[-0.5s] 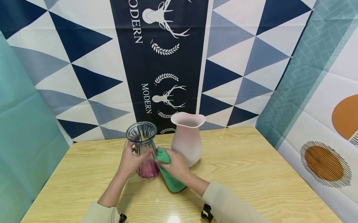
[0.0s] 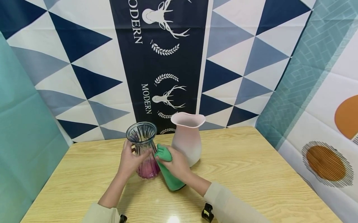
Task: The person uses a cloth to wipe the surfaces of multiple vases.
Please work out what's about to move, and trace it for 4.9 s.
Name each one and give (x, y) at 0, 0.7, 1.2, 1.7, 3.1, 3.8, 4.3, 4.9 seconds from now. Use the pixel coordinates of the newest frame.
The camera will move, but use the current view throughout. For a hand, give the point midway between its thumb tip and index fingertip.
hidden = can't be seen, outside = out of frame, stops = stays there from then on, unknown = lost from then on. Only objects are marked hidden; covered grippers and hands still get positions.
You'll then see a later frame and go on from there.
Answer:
green cloth: (168, 170) (164, 157) (163, 159) (165, 163) (172, 176) (166, 157) (163, 156) (163, 160)
right hand: (164, 151) (163, 141) (160, 143) (161, 146) (164, 158) (165, 142) (162, 140) (161, 145)

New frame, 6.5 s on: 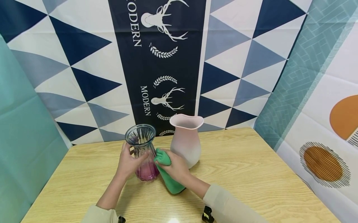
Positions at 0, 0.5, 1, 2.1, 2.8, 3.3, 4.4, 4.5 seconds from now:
green cloth: (169, 173) (164, 161) (161, 159) (166, 169) (170, 176) (166, 164) stops
right hand: (163, 155) (162, 145) (160, 144) (161, 152) (163, 158) (163, 148) stops

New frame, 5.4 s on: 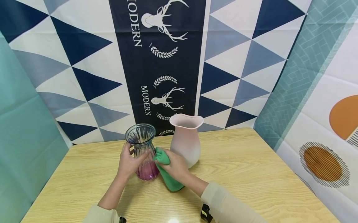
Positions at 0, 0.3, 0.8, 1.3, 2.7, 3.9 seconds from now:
green cloth: (167, 172) (168, 174) (168, 170) (162, 158) (162, 163) (168, 174)
right hand: (163, 155) (163, 157) (163, 152) (162, 142) (160, 147) (163, 156)

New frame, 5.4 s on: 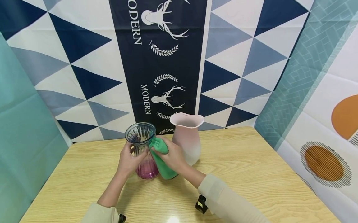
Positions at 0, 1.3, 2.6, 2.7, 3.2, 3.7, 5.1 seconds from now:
green cloth: (162, 159) (167, 170) (164, 160) (163, 158) (162, 159) (165, 163) (170, 173)
right hand: (159, 143) (162, 153) (162, 145) (162, 143) (160, 144) (161, 147) (164, 156)

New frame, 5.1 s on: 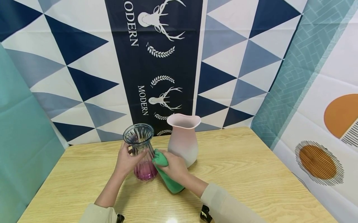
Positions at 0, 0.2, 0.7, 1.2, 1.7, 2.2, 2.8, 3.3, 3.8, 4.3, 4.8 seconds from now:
green cloth: (167, 174) (165, 169) (161, 160) (160, 159) (162, 163) (165, 168) (166, 173) (165, 170) (162, 162) (161, 161) (163, 166)
right hand: (161, 157) (161, 153) (160, 144) (158, 144) (159, 148) (160, 153) (162, 156) (161, 153) (160, 146) (160, 145) (161, 149)

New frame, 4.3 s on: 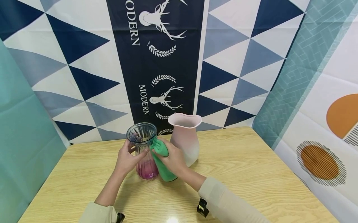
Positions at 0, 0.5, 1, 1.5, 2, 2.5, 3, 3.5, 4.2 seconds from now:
green cloth: (162, 160) (164, 165) (167, 169) (168, 173) (170, 176) (171, 180) (171, 175) (166, 165) (163, 159)
right hand: (161, 145) (162, 148) (163, 152) (164, 156) (165, 159) (165, 162) (165, 156) (164, 147) (162, 143)

